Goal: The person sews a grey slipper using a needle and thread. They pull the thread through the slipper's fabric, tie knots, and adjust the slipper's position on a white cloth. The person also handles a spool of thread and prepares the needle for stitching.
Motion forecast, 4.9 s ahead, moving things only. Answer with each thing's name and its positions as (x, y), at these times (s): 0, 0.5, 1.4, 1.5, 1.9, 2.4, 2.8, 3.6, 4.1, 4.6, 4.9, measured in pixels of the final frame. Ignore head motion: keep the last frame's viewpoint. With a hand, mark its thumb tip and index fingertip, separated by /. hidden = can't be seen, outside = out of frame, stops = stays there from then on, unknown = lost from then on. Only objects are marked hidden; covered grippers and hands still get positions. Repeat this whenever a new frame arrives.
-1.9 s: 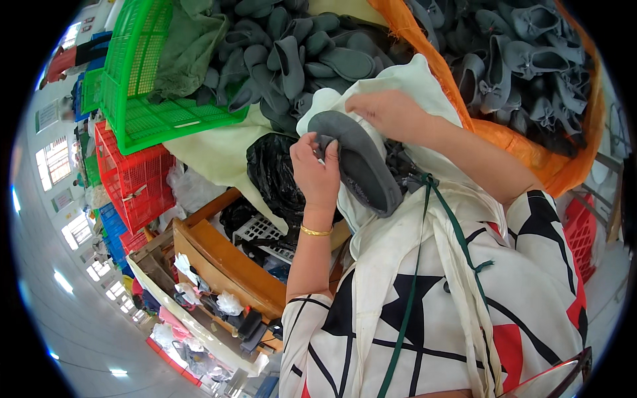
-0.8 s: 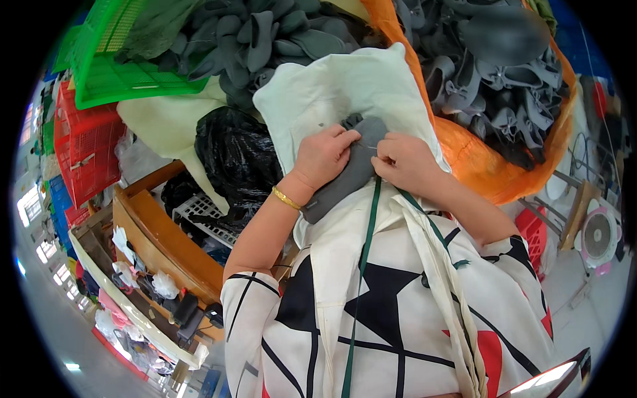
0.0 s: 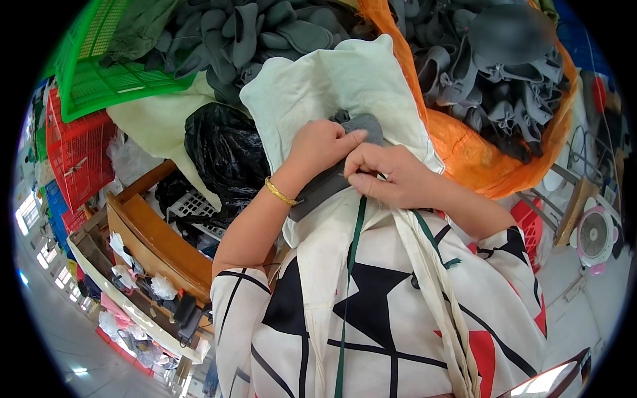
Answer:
grey slipper: (330, 177) (334, 175) (327, 179) (327, 179) (333, 178) (336, 173) (340, 169) (321, 158) stops
small scissors on green ribbon: hidden hidden hidden hidden hidden hidden hidden (382, 160) (387, 140) (370, 141) (369, 140)
sewing needle: (347, 177) hidden hidden hidden hidden (362, 128) (355, 119) hidden hidden hidden hidden
left hand: (349, 144)/(336, 148) (340, 149)/(336, 154) (340, 144)/(339, 146) (340, 145)/(339, 147) (339, 148)/(337, 150) (347, 141)/(332, 144) (355, 140)/(342, 124) (366, 183)/(363, 187) stops
right hand: (359, 178)/(356, 173) (356, 136)/(355, 135) (342, 147)/(342, 144) (341, 146)/(342, 143) (358, 129)/(359, 128) (366, 126)/(365, 126) (364, 117)/(363, 115) (376, 172)/(382, 165) (374, 145)/(375, 137) (366, 146)/(372, 135) (365, 145)/(372, 135)

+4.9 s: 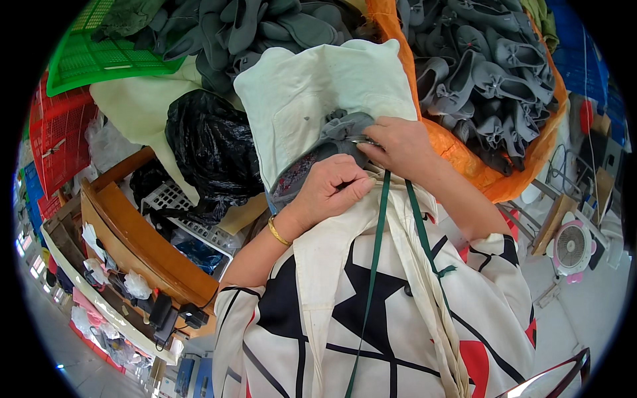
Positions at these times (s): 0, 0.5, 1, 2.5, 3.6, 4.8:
grey slipper: (318, 154) (318, 154) (318, 154) (301, 139) (565, 99) hidden
small scissors on green ribbon: (366, 142) (364, 143) (353, 138) hidden (365, 152) (365, 152)
left hand: (368, 184)/(361, 188) (368, 185)/(362, 189) (345, 146)/(353, 157) (319, 160)/(317, 137) (314, 131)/(310, 130) (286, 144)/(287, 151)
right hand: (365, 147)/(373, 138) (363, 147)/(376, 142) (359, 145)/(357, 137) (339, 126)/(356, 125) (555, 122)/(549, 114) (458, 100)/(454, 101)

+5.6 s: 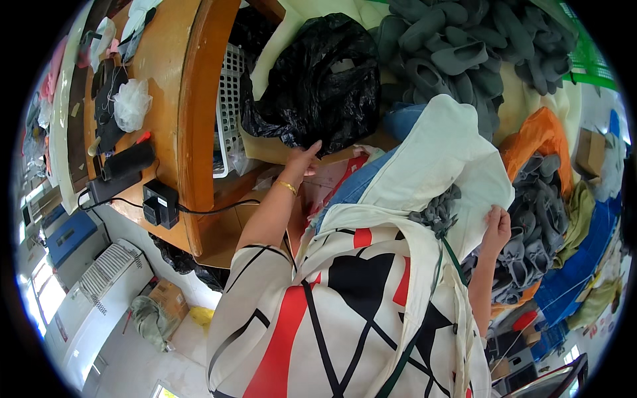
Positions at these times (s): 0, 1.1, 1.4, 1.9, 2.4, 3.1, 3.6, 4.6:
black plastic bag: (317, 85) (319, 80) (311, 65) (328, 65) (341, 74) stops
length of grey thread: hidden hidden hidden hidden hidden hidden (439, 175) (462, 147)
left hand: (318, 143)/(314, 154) (344, 129)/(352, 134) (321, 68)/(317, 68) (350, 101)/(345, 103) (354, 149)/(351, 147) (370, 148)/(368, 153) (439, 183)/(424, 198) (418, 140)/(423, 167)
right hand: (496, 209)/(493, 207) (490, 206)/(490, 205) (489, 206)/(488, 204) (486, 209)/(486, 207) (483, 207)/(484, 208) (484, 204)/(483, 206) (436, 192)/(438, 177) (491, 139)/(484, 141)

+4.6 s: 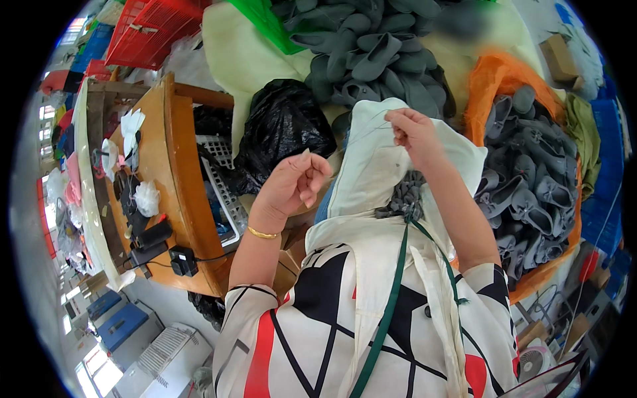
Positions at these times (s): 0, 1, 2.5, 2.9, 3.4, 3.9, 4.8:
length of grey thread: (358, 137) (337, 126) (360, 150) (337, 133) (346, 136) (324, 114) (316, 91)
left hand: (307, 154)/(326, 171) (290, 127)/(299, 137) (345, 138)/(354, 151) (328, 132)/(336, 145) (338, 139)/(341, 157) (167, 112)/(181, 135) (116, 28)/(132, 36)
right hand: (390, 115)/(389, 119) (378, 138)/(377, 141) (367, 148)/(367, 151) (378, 147)/(378, 151) (354, 149)/(352, 132) (365, 132)/(369, 132) (382, 126)/(379, 120)

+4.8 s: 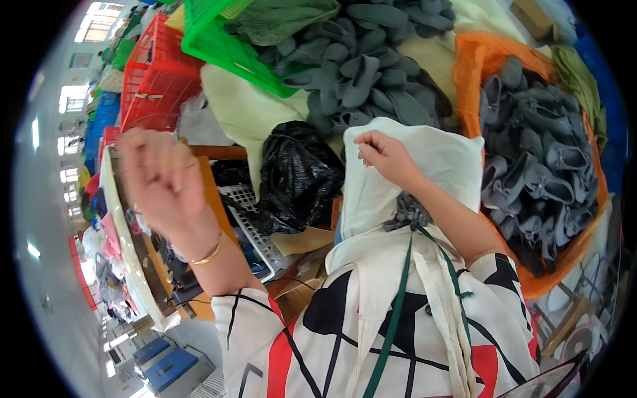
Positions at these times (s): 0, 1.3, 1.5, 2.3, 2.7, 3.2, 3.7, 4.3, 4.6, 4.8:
sewing needle: hidden (385, 167) (385, 167) (385, 168) (383, 170) (386, 178) (405, 171) (379, 191) (372, 194) (363, 200)
length of grey thread: (279, 144) (366, 164) (366, 164) (363, 158) (362, 160) (366, 161) (365, 171) (358, 174) (356, 180) (352, 181)
left hand: (126, 143)/(139, 150) (388, 178)/(391, 173) (389, 179)/(392, 175) (378, 166)/(383, 168) (377, 168)/(380, 171) (379, 179)/(378, 178) (355, 195)/(359, 201) (370, 194)/(377, 207) (377, 207)/(379, 217) (374, 215)/(371, 215)
right hand: (361, 150)/(358, 145) (396, 163)/(390, 164) (395, 164)/(389, 165) (395, 168)/(391, 170) (391, 171)/(387, 170) (394, 168)/(391, 174) (408, 167)/(406, 172) (382, 188)/(383, 193) (375, 193)/(376, 196) (366, 197)/(366, 199)

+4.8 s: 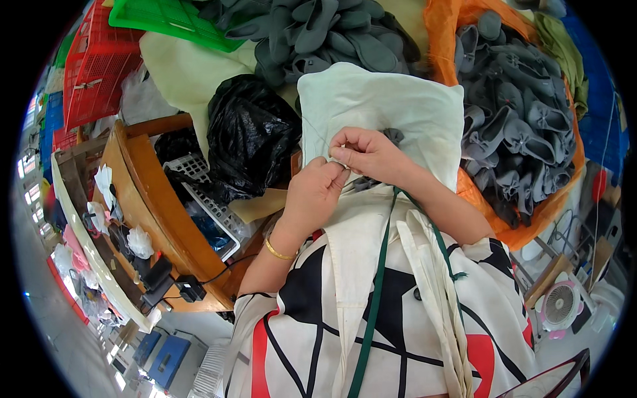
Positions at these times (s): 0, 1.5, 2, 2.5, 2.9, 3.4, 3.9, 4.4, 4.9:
sewing needle: (331, 157) (326, 148) (322, 143) (329, 144) (329, 144) (332, 142) (343, 145) (342, 139) (309, 129)
length of grey thread: (317, 135) (327, 143) (329, 147) (335, 151) (335, 151) (338, 148) (345, 150) (344, 146) (325, 151)
left hand: (345, 175)/(342, 174) (314, 141)/(318, 147) (310, 139)/(316, 141) (317, 139)/(323, 143) (318, 140)/(326, 141) (323, 139)/(329, 142) (338, 140)/(341, 142) (334, 135)/(337, 137) (308, 131)/(310, 130)
right hand: (336, 153)/(335, 156) (345, 155)/(346, 156) (348, 158)/(350, 158) (348, 147)/(348, 143) (342, 150)/(343, 153) (344, 148)/(349, 150) (347, 141)/(350, 151) (349, 136)/(348, 140) (344, 179)/(349, 179)

